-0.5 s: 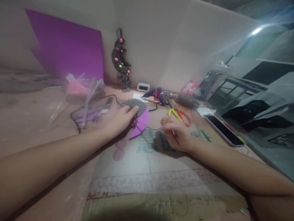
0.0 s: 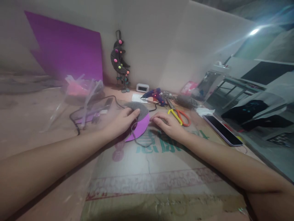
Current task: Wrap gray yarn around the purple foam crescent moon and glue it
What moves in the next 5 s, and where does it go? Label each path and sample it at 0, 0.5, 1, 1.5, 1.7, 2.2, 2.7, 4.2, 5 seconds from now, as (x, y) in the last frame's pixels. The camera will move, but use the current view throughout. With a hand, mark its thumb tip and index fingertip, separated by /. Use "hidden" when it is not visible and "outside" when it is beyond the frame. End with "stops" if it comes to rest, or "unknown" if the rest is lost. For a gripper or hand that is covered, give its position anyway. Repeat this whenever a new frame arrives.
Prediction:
purple foam crescent moon partly wrapped in gray yarn: (143, 117) (145, 121) (148, 122) (147, 120) (147, 120) (145, 118) (146, 117) (142, 116) (142, 116)
gray yarn strand: (137, 142) (135, 143) (134, 140) (133, 138) stops
blue hot glue gun: (153, 95) (153, 95) (153, 95) (153, 95) (153, 95) (153, 95) (152, 92) (164, 121) (160, 126)
left hand: (140, 110)/(135, 118) (145, 115)/(137, 124) (145, 116)/(139, 127) (143, 114)/(137, 124) (142, 113)/(138, 124) (140, 110)/(140, 123) (141, 110)/(140, 123) (139, 110)/(134, 120) (139, 110)/(135, 120)
right hand: (153, 119)/(151, 123) (152, 122)/(152, 126) (153, 120)/(154, 124) (156, 118)/(156, 122) (165, 105)/(164, 110) (163, 101)/(165, 92) (154, 98)/(156, 95) (159, 128)/(163, 126) (156, 132)/(161, 130)

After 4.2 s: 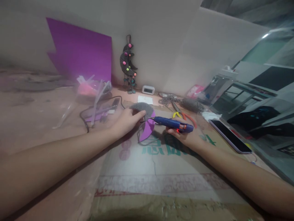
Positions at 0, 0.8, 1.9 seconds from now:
right hand: (166, 130)/(169, 129) (162, 134)/(167, 133) (162, 135)/(168, 133)

